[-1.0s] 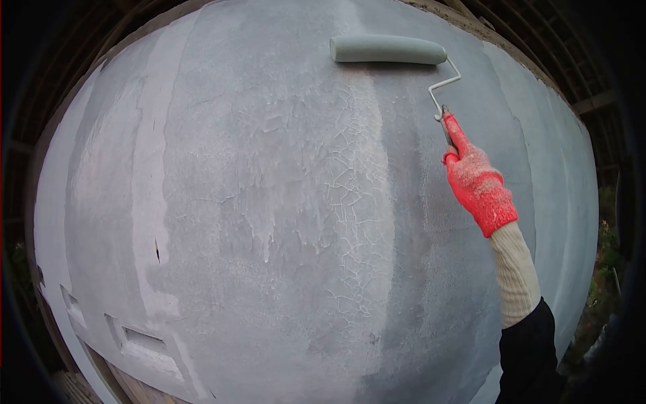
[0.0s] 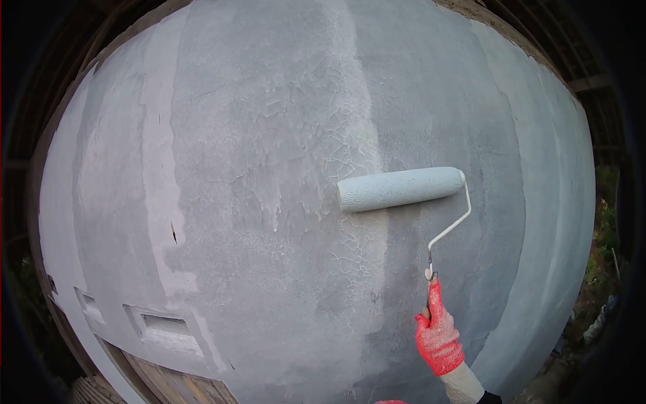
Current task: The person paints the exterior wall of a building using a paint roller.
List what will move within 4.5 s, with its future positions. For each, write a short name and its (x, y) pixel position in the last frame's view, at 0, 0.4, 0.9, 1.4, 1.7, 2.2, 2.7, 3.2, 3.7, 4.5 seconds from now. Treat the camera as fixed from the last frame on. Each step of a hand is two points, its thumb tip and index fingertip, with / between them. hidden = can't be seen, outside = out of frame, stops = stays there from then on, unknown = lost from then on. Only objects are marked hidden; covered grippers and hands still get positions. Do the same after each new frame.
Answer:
paint roller with pale blue sleeve: (401, 188) (379, 47) (392, 305) (360, 21) (389, 42) (376, 345) (384, 270) (374, 305) (366, 402) outside
right hand: (426, 308)/(439, 269) (413, 145)/(419, 117) (399, 387)/(412, 363) (402, 108)/(404, 85) (390, 95)/(393, 73) outside/(399, 399) (386, 367)/(385, 374) (383, 391)/(381, 397) outside outside

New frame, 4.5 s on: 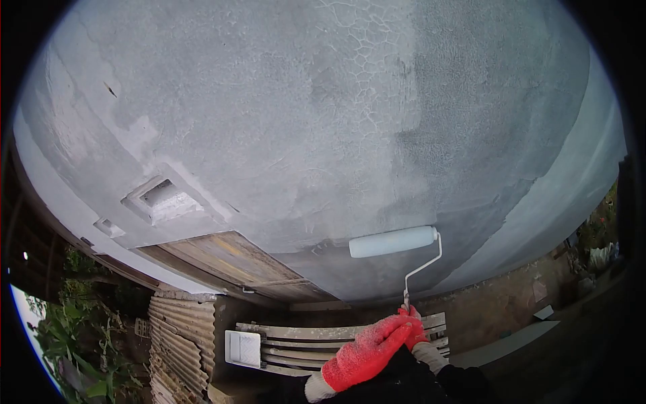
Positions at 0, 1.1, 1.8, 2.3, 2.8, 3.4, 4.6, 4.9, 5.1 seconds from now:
paint roller with pale blue sleeve: (393, 241) (396, 268) (437, 223) (444, 185) (435, 217) (501, 166) (490, 213) (508, 143) (488, 209)
left hand: (407, 330)/(416, 325) (396, 338)/(403, 338) (447, 318)/(451, 320) (485, 297)/(486, 298) (478, 304)/(481, 304) (497, 308)/(498, 308) (506, 300)/(505, 303) (507, 299)/(509, 302) (492, 303)/(495, 304)
right hand: (400, 306)/(405, 305) (403, 321)/(401, 327) (450, 292)/(445, 297) (465, 266)/(462, 268) (448, 288)/(446, 292) (496, 256)/(490, 267) (502, 274)/(497, 280) (522, 228)/(514, 233) (498, 268)/(493, 274)

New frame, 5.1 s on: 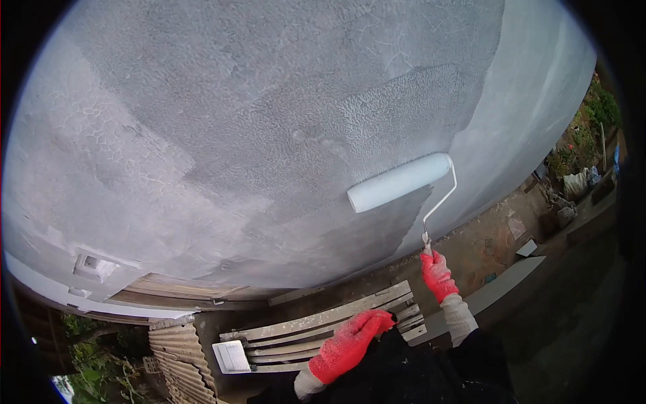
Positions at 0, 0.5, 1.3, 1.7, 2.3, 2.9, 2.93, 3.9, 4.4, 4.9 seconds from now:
paint roller with pale blue sleeve: (400, 182) (369, 161) (357, 178) (323, 5) hidden outside outside hidden hidden hidden
left hand: (379, 322)/(390, 320) (398, 317)/(408, 312) (410, 265)/(409, 258) (400, 202)/(380, 163) (425, 340)/(435, 253) (368, 366)/(378, 319) (368, 362)/(376, 315) (309, 243)/(292, 159) (438, 276)/(451, 217) (421, 305)/(433, 251)
right hand: (424, 250)/(422, 255) (417, 248)/(418, 249) (405, 277)/(406, 261) (401, 243)/(427, 192) unknown

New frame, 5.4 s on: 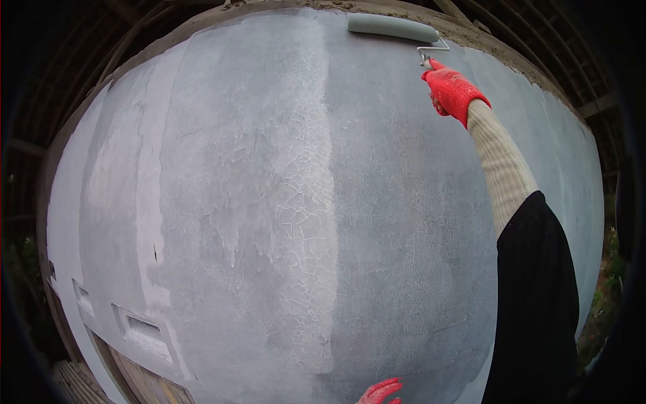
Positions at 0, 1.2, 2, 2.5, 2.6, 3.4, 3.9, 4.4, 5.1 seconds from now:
paint roller with pale blue sleeve: (394, 27) (402, 183) (360, 335) outside outside outside (271, 264) (293, 388) outside
left hand: (399, 403)/(398, 386) outside outside outside outside outside (269, 393)/(262, 375) outside outside
right hand: (426, 72)/(424, 70) (413, 322)/(429, 293) outside outside outside outside (288, 384)/(291, 376) outside outside

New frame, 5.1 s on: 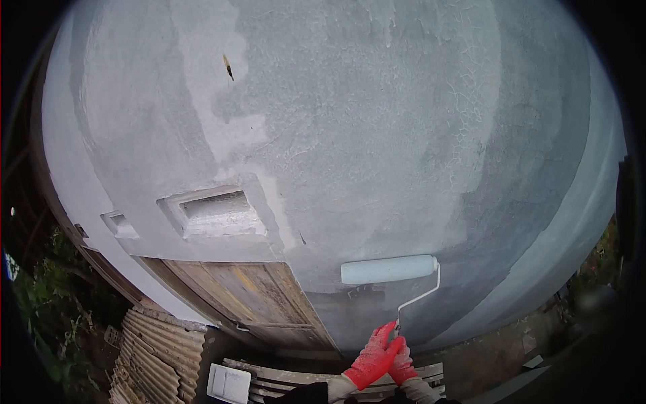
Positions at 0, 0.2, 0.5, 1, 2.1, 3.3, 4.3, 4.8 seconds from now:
paint roller with pale blue sleeve: (389, 270) (396, 215) (389, 230) (364, 266) (508, 263) (476, 290) (451, 320) (462, 304)
left hand: (400, 339)/(392, 322) (393, 332)/(385, 313) (379, 340)/(371, 322) (379, 341)/(371, 327) (506, 320)/(502, 309) (456, 354)/(461, 345) (453, 360)/(457, 352) (450, 361)/(452, 356)
right hand: (388, 341)/(390, 341) (393, 311)/(394, 313) (384, 318)/(387, 319) (374, 339)/(376, 339) (505, 318)/(501, 320) (466, 328)/(464, 328) (451, 350)/(450, 351) (459, 342)/(457, 343)

